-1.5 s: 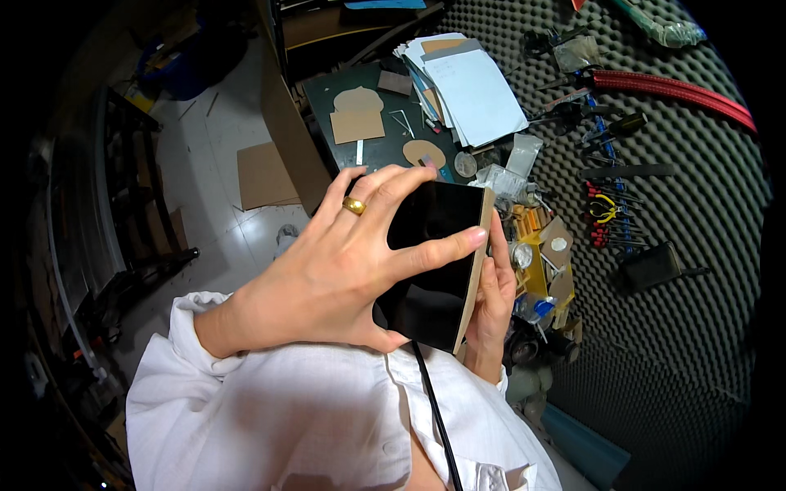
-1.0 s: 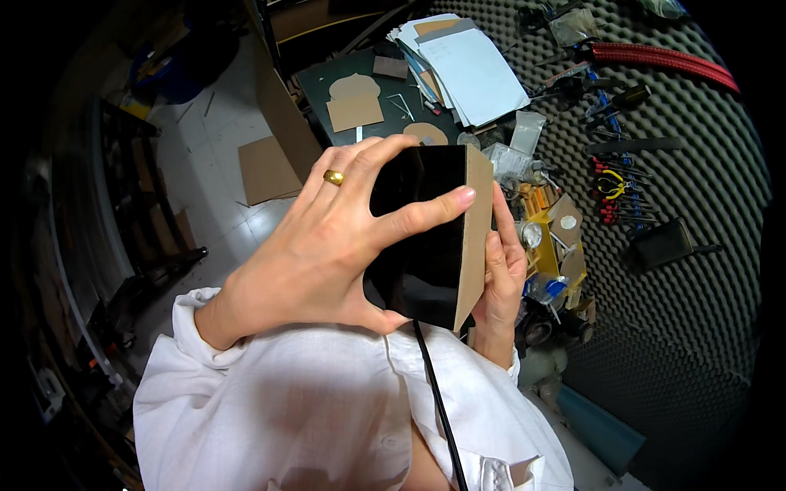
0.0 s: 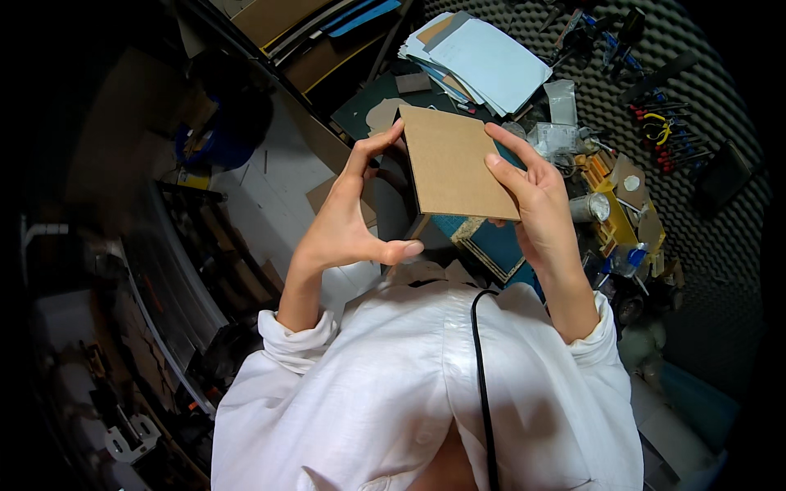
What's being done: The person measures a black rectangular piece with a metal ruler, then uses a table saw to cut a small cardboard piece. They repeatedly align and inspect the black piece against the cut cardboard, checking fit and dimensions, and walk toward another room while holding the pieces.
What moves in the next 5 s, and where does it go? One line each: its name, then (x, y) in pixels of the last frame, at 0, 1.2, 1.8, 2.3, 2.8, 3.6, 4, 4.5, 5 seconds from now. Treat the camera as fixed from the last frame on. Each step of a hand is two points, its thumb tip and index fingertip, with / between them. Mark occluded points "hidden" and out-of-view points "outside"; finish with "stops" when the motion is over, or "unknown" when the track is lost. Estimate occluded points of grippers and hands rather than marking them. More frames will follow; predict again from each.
glossy black square panel: (398, 190) (392, 180) (392, 192) (404, 202) (397, 190) (345, 205) (371, 216) (380, 231) (384, 247)
brown rectangular cardboard piece: (457, 166) (451, 150) (483, 174) (506, 183) (483, 167) (490, 163) (482, 183) (476, 208) (471, 238)
left hand: (415, 249)/(399, 127) (415, 228)/(394, 112) (424, 278)/(404, 125) (434, 291)/(423, 132) (427, 270)/(405, 125) (372, 267)/(331, 160) (396, 284)/(364, 170) (414, 305)/(354, 169) (414, 312)/(348, 181)
right hand: (491, 153)/(486, 131) (479, 141)/(478, 124) (510, 165)/(511, 119) (522, 165)/(526, 117) (513, 156)/(511, 116) (523, 170)/(516, 163) (513, 179)/(493, 167) (497, 198)/(473, 173) (492, 244)/(495, 187)

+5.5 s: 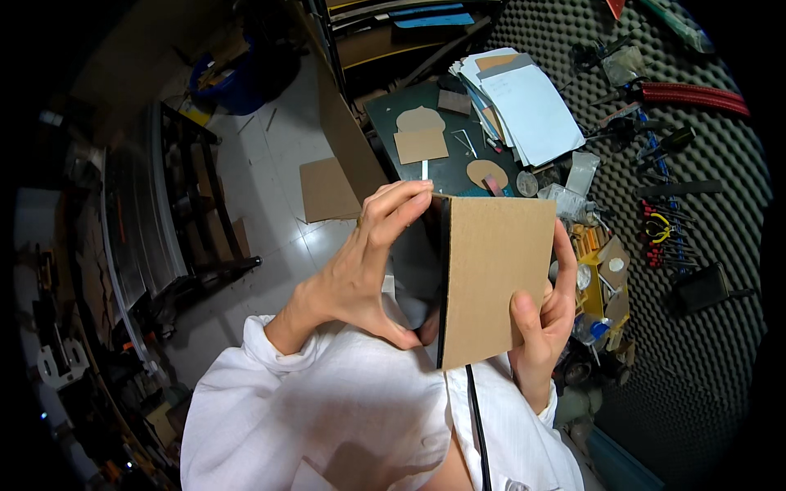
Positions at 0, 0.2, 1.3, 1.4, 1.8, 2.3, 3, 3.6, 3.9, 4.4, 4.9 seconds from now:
glossy black square panel: (420, 273) (423, 269) (434, 243) (433, 241) (435, 235) (445, 243) (451, 255) (454, 263) stops
brown rectangular cardboard piece: (497, 277) (500, 271) (501, 239) (501, 238) (503, 233) (515, 246) (523, 257) (526, 265) stops
left hand: (423, 337)/(425, 196) (428, 336)/(433, 194) (433, 310)/(449, 164) (431, 308)/(448, 162) (433, 305)/(447, 155) (439, 311)/(457, 159) (441, 317)/(466, 168) (444, 326)/(465, 177) (444, 330)/(467, 180) (440, 328)/(470, 185) (439, 326)/(464, 175)
right hand: (516, 294)/(551, 227) (516, 285)/(545, 222) (525, 244)/(536, 204) (524, 242)/(536, 202) (521, 240)/(532, 197) (528, 245)/(542, 196) (535, 256)/(547, 202) (535, 267)/(551, 207) (536, 269)/(553, 210) (537, 275)/(552, 211) (537, 268)/(555, 207)

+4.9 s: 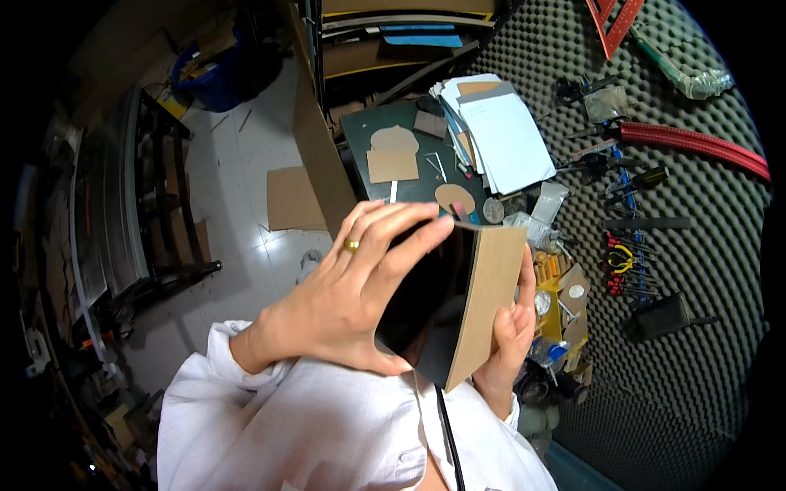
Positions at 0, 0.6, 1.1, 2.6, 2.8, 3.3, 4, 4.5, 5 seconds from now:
glossy black square panel: (425, 301) (417, 276) (428, 323) (404, 312) (402, 320) (398, 332) (409, 293) (415, 255) (423, 239)
brown rectangular cardboard piece: (489, 301) (492, 260) (481, 289) (506, 315) (475, 329) (469, 342) (478, 292) (481, 253) (486, 220)
left hand: (407, 355)/(446, 217) (413, 354)/(420, 207) (412, 384)/(457, 263) (394, 371)/(429, 268) (391, 374)/(432, 278) (393, 383)/(432, 300) (405, 364)/(446, 230) (413, 317)/(442, 175) (438, 287)/(447, 162)
right hand: (505, 303)/(525, 243) (490, 317)/(474, 267) (468, 333)/(427, 276) (507, 363)/(525, 346) (486, 377)/(526, 301) (469, 393)/(525, 306) (494, 339)/(531, 256) (504, 280)/(525, 215) (513, 242)/(512, 202)

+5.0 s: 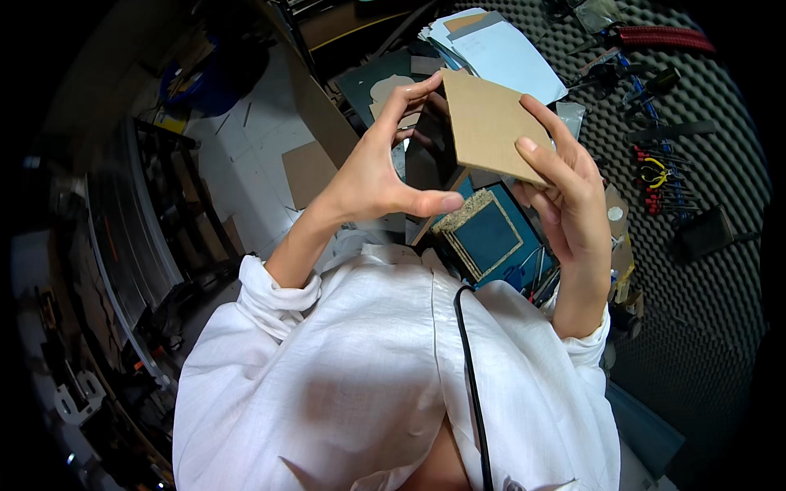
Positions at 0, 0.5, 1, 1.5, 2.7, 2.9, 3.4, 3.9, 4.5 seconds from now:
glossy black square panel: (430, 160) (433, 145) (432, 142) (435, 148) (448, 200) (456, 212) (478, 231) (486, 232) (485, 231)
brown rectangular cardboard piece: (494, 128) (491, 110) (489, 110) (491, 118) (526, 199) (538, 211) (546, 224) stops
left hand: (456, 206)/(438, 79) (461, 177)/(435, 73) (462, 175)/(434, 74) (465, 182)/(439, 79) (459, 289)/(477, 120) (465, 295)/(501, 134) (474, 304)/(531, 172) (481, 301)/(536, 179) (481, 302)/(539, 178)
right hand: (526, 140)/(520, 109) (522, 108)/(514, 99) (519, 106)/(510, 101) (521, 126)/(511, 112) (550, 238)/(556, 150) (551, 246)/(563, 159) (555, 264)/(562, 170) stops

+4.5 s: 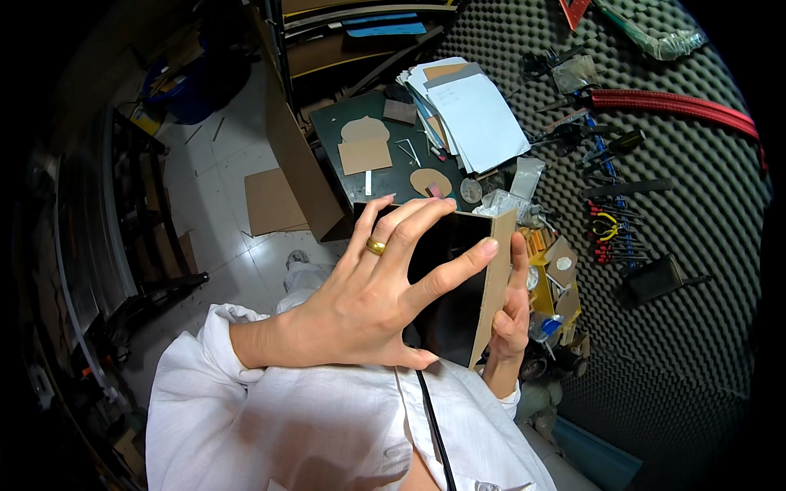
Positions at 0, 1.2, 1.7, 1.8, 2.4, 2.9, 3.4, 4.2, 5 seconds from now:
glossy black square panel: (440, 292) (444, 285) (443, 281) (443, 281) (442, 284) (442, 288) (442, 295) (394, 263) (160, 255)
brown rectangular cardboard piece: (495, 286) (496, 280) (496, 276) (496, 276) (496, 278) (493, 281) (492, 286) (476, 234) (259, 190)
left hand: (432, 351)/(493, 253) (433, 345)/(496, 242) (433, 339)/(494, 235) (433, 339)/(495, 235) (433, 340)/(497, 238) (429, 342)/(496, 246) (430, 347)/(499, 254) (390, 334)/(419, 198) (128, 249)/(151, 214)
right hand: (498, 321)/(510, 233) (499, 315)/(509, 227) (500, 308)/(512, 223) (500, 308)/(512, 223) (500, 312)/(512, 224) (496, 314)/(506, 225) (495, 317)/(502, 228) (494, 269)/(472, 228) (268, 211)/(274, 182)

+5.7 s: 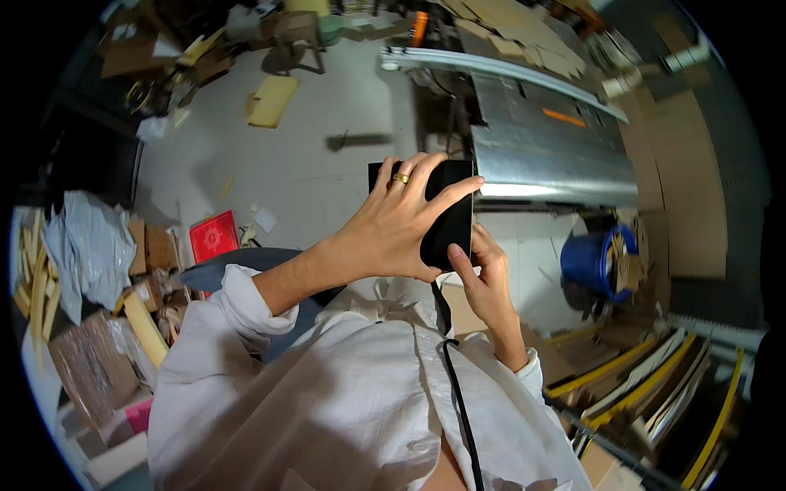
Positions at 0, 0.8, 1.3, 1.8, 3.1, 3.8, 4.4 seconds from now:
glossy black square panel: (432, 218) (230, 64) (148, 75) (95, 100) (37, 185) (30, 291) (47, 382)
brown rectangular cardboard piece: (462, 307) (259, 71) (162, 74) (103, 96) hidden (30, 280) (45, 371)
left hand: (435, 260)/(481, 182) (187, 84)/(187, 84) unknown
right hand: (450, 247)/(448, 240) (258, 47)/(248, 54) (159, 59)/(160, 65) (102, 87)/(103, 91) (37, 176)/(40, 176) (28, 280)/(29, 277) (43, 374)/(45, 373)

